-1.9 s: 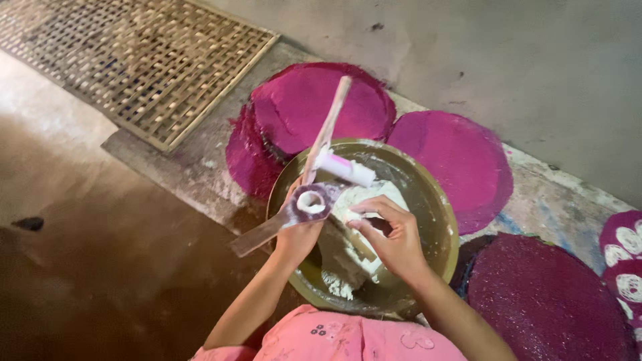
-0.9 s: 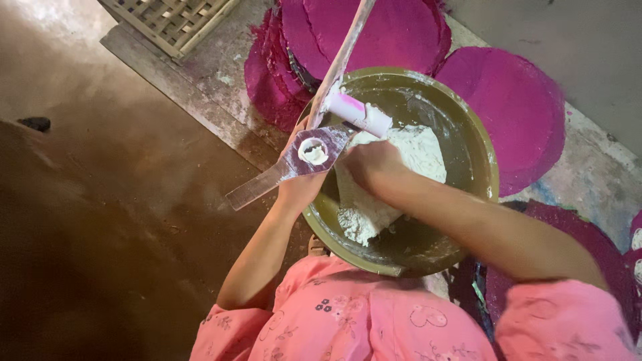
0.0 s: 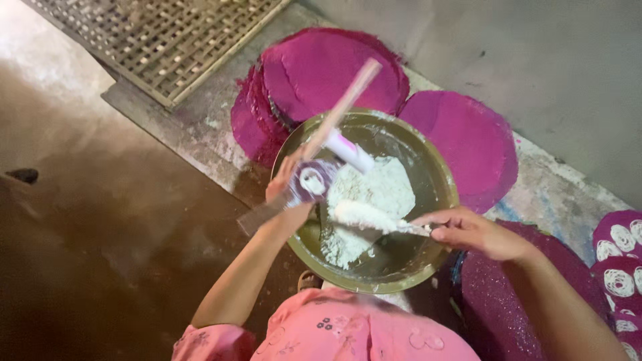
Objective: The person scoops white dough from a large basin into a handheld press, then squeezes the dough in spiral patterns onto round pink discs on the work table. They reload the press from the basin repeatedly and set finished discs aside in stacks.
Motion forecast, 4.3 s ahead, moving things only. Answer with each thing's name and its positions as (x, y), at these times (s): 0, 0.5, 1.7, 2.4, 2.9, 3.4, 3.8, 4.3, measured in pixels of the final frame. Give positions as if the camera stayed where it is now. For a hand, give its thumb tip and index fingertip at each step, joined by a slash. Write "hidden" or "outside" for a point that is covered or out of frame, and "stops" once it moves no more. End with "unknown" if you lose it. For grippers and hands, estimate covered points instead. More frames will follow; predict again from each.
wooden-handled dough press barrel: (311, 183) (338, 215) (314, 175) (284, 133) (392, 228) (493, 328) outside outside
wooden-handled press plunger: (329, 135) (370, 184) (334, 126) (297, 94) (440, 175) outside outside outside
flat dough spatula: (389, 224) (367, 221) (349, 152) (340, 203) (343, 230) (347, 260) stops
left hand: (326, 179)/(310, 148) (354, 224)/(356, 199) (321, 173)/(310, 144) (302, 144)/(283, 113) (404, 250)/(419, 229) outside/(517, 323) outside (505, 283)/(559, 278)
right hand: (426, 233)/(411, 226) (385, 234)/(372, 216) (386, 199)/(369, 157) (362, 226)/(352, 203) (412, 185)/(400, 172) outside outside outside

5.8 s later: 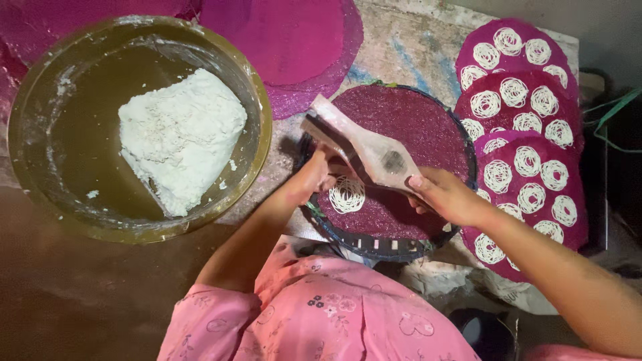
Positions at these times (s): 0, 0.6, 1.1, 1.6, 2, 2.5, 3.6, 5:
wooden-handled dough press barrel: (353, 165) (363, 174) (357, 145) (358, 132) (356, 125) (370, 121) (373, 93) (188, 242)
wooden-handled press plunger: (384, 160) (390, 153) (375, 125) (376, 113) (377, 113) (397, 112) (390, 78) (236, 254)
left hand: (329, 140)/(352, 154) (278, 93)/(325, 89) (283, 70)/(305, 85) (284, 57)/(307, 72) (322, 95)/(349, 110) (314, 75)/(327, 63) (302, 14)/(324, 31) (178, 291)/(206, 287)
right hand: (414, 175)/(407, 191) (420, 161)/(405, 197) (397, 137)/(410, 166) (398, 125)/(414, 152) (400, 128)/(396, 139) (424, 126)/(418, 159) (412, 89)/(421, 106) (268, 237)/(296, 208)

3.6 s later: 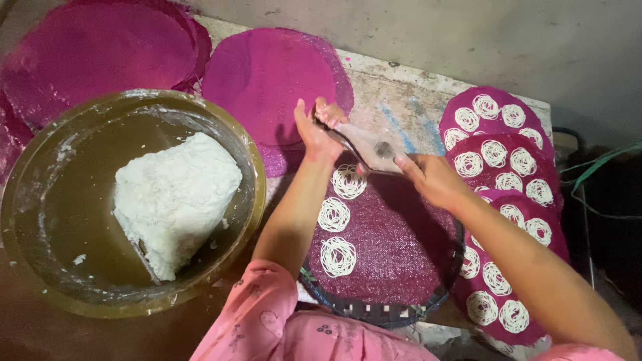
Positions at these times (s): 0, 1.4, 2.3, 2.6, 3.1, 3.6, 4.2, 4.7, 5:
wooden-handled dough press barrel: (363, 162) (174, 355) (38, 209) (25, 217) (35, 218) (44, 211) (110, 213) (75, 194) (57, 179)
wooden-handled press plunger: (379, 149) (223, 358) (24, 137) (7, 145) (24, 147) (34, 140) (134, 158) (84, 135) (40, 105)
flat dough spatula: hidden hidden (144, 199) (138, 209) (174, 206) (188, 221) (118, 213) (96, 187) (105, 192)
left hand: (297, 92)/(317, 109) outside (73, 193)/(34, 174) (61, 199)/(14, 181) (70, 201)/(29, 180) (74, 197)/(32, 173) (131, 218)/(122, 188) (108, 191)/(96, 168) (88, 171)/(44, 143)
right hand: (400, 160)/(409, 172) (257, 345)/(287, 302) (162, 230)/(169, 224) (158, 196)/(161, 193) (208, 211)/(199, 204) (209, 214)/(211, 209) (170, 207)/(142, 200) (136, 193)/(127, 182) (137, 208)/(103, 184)

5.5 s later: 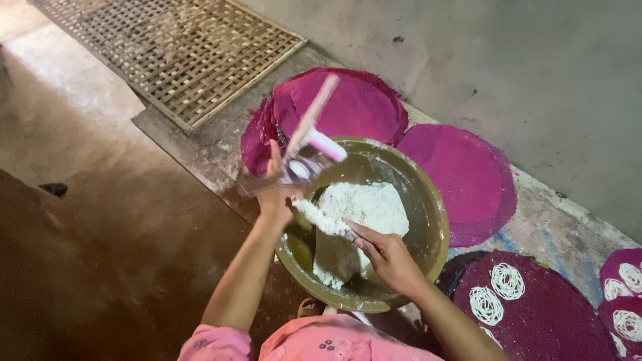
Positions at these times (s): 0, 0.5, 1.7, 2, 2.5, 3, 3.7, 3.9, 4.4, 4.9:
wooden-handled dough press barrel: (297, 171) (357, 256) outside outside outside outside outside outside outside outside
wooden-handled press plunger: (307, 134) (425, 229) outside outside outside outside outside outside outside outside
flat dough spatula: (329, 222) (316, 228) stops
dark round basket with magenta mesh disc: (527, 316) (527, 316) outside outside outside stops
left hand: (301, 188)/(273, 144) (364, 288)/(384, 266) (424, 344)/(417, 301) (433, 298)/(439, 274) (531, 341)/(560, 335) (492, 303)/(502, 312) (504, 291)/(535, 306) (496, 329)/(502, 347) (467, 329)/(488, 305) (498, 260)/(514, 284)
right hand: (361, 242)/(351, 221) (460, 226)/(448, 172) outside outside outside outside outside outside outside outside

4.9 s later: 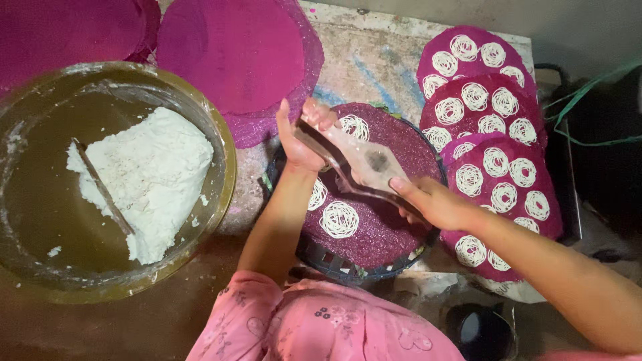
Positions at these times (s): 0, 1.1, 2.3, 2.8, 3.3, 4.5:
wooden-handled dough press barrel: (351, 178) (368, 151) (379, 237) (392, 228) (411, 206) (401, 184)
wooden-handled press plunger: (373, 161) (391, 140) (403, 222) (416, 218) (437, 207) (420, 173)
left hand: (285, 102)/(306, 117) (339, 131)/(357, 143) (324, 148)/(340, 175) (352, 165)/(382, 180) (355, 220)/(359, 191) (349, 111)/(360, 132)
right hand: (399, 179)/(407, 212) (412, 159)/(413, 180) (428, 243)/(430, 271) (441, 242)/(437, 260) (459, 233)/(449, 247) (445, 190)/(449, 189)

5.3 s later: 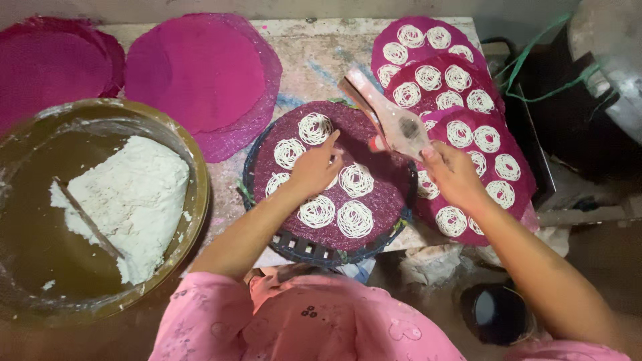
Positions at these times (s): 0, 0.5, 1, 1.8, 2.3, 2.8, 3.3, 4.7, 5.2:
wooden-handled dough press barrel: (381, 138) (187, 314) outside outside (10, 242) outside (69, 209) outside outside
wooden-handled press plunger: (404, 129) (254, 291) (153, 245) outside outside outside (68, 156) outside outside
flat dough spatula: (89, 219) (89, 219) (89, 219) (104, 185) (88, 210) (132, 211) (56, 206) (64, 197) (71, 205)
left hand: (342, 158)/(336, 127) (213, 337)/(228, 324) outside/(35, 269) (27, 221)/outside (40, 220)/(4, 212) (23, 210)/outside (102, 201)/(67, 173) outside (19, 201)/outside
right hand: (424, 148)/(419, 163) (294, 275)/(281, 221) (199, 221)/(191, 199) (134, 190)/(126, 184) (124, 210)/(120, 209) (157, 190)/(161, 189) (94, 200)/(82, 197) (96, 196)/(69, 180) (80, 155)/(50, 139)

